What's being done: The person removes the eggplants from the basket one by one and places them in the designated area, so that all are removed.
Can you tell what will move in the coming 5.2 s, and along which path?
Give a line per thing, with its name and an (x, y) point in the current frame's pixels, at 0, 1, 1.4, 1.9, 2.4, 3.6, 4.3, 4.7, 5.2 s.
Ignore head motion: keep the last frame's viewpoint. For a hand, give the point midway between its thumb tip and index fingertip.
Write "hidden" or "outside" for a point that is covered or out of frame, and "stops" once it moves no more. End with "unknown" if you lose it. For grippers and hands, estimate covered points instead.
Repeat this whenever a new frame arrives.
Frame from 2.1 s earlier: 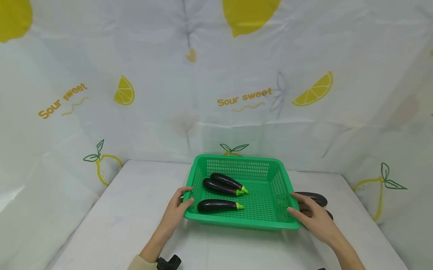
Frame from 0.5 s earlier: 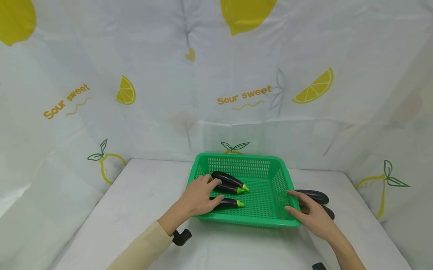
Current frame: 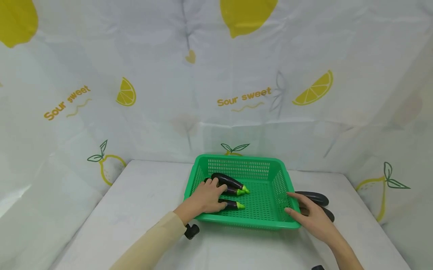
dark purple eggplant: (228, 205) (226, 200) (223, 199) (222, 195) (211, 187) (175, 172) (166, 174) (172, 181) (177, 184)
left hand: (232, 198) (231, 200) (229, 199) (226, 194) (213, 186) (175, 168) (165, 170) (173, 177) (181, 180)

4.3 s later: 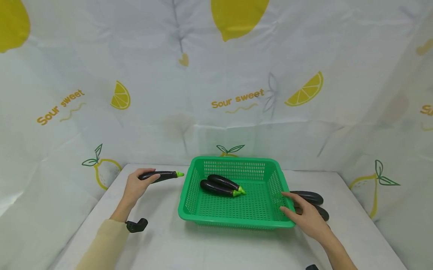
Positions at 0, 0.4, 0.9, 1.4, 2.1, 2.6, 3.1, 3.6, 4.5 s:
dark purple eggplant: (160, 175) (167, 182) (172, 184) (173, 187) (168, 193) stops
left hand: (161, 173) (168, 179) (177, 182) (179, 184) (179, 174) (191, 168) (212, 157) (226, 161) (229, 175)

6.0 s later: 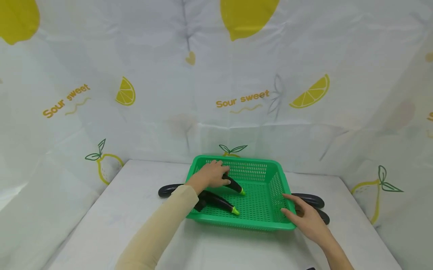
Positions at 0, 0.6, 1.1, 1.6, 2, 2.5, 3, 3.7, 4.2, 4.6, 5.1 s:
dark purple eggplant: (229, 182) (222, 179) (206, 175) (185, 178) (169, 181) (162, 187) (172, 193) stops
left hand: (233, 181) (223, 176) (205, 175) (183, 180) (166, 184) (159, 189) (173, 194) (178, 196) (179, 187) (188, 182) (210, 189)

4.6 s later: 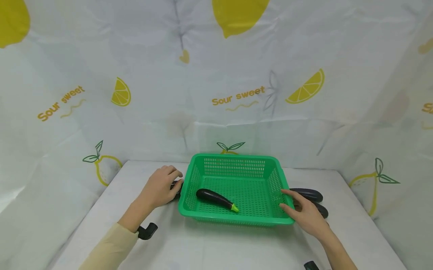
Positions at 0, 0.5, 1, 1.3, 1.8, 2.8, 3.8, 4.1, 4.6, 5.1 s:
dark purple eggplant: (216, 198) (216, 198) (216, 198) (216, 198) (220, 200) (219, 195) (192, 183) (178, 181) (166, 186) (165, 197)
left hand: (186, 181) (208, 187) (218, 191) (221, 194) (224, 200) (223, 195) (194, 185) (178, 184) (166, 190) (167, 199)

